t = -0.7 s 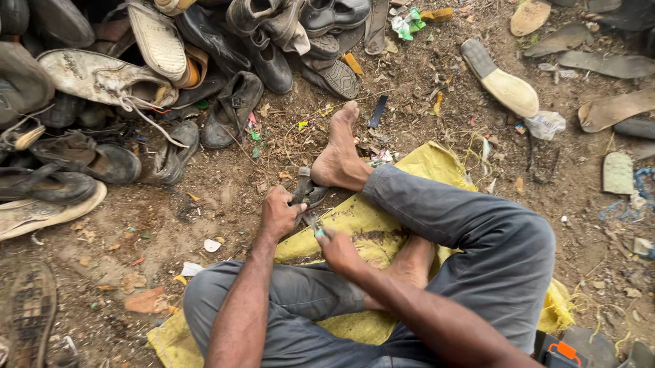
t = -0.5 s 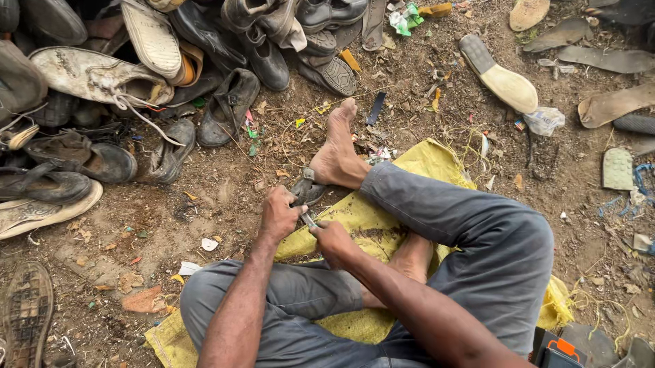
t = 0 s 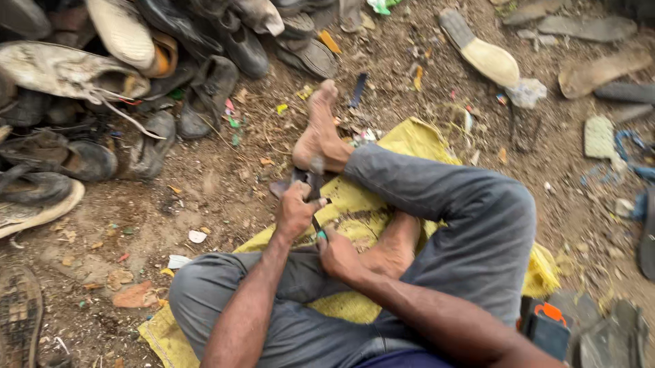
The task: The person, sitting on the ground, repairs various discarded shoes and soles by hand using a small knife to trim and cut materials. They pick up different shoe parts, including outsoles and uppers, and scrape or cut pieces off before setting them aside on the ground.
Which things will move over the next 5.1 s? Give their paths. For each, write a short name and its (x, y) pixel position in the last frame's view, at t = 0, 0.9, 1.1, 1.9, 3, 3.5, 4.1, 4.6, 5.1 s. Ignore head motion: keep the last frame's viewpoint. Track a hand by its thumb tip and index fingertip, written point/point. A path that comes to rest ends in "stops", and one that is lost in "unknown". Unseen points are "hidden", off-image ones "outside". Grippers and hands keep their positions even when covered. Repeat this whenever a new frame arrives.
small knife with teal handle: (318, 231) (320, 254) (312, 248) (355, 215) (347, 223) (344, 201) (327, 212) (316, 237) (338, 212)
dark worn shoe upper: (311, 184) (308, 192) (299, 191) (367, 197) (364, 193) (357, 183) (337, 176) (306, 159) (313, 162)
brown shoe sole with pale rim: hidden hidden hidden hidden (347, 192) (328, 181) hidden hidden hidden
left hand: (327, 203)/(316, 201) (317, 196)/(318, 193) (310, 207)/(311, 200) (357, 200)/(358, 196) (331, 190)/(332, 191) (323, 193)/(325, 191) (319, 186)/(317, 183) (306, 176)/(302, 179) (322, 199)/(318, 196)
right hand: (322, 238)/(325, 237) (317, 269)/(318, 273) (314, 259)/(315, 267) (352, 218)/(353, 225) (344, 224)/(346, 230) (338, 210)/(346, 216) (326, 217)/(332, 218) (321, 237)/(326, 236) (336, 217)/(340, 225)

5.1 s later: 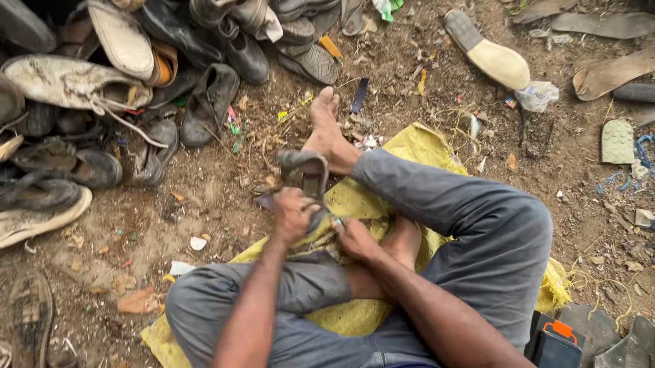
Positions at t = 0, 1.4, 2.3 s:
small knife with teal handle: (335, 221) (342, 234) (318, 227)
dark worn shoe upper: (307, 172) (262, 202) (275, 212)
left hand: (317, 209)/(313, 206) (305, 215)/(293, 218) (285, 227)/(279, 235)
right hand: (332, 226)/(337, 234) (337, 248)/(336, 238) (329, 235)/(322, 229)

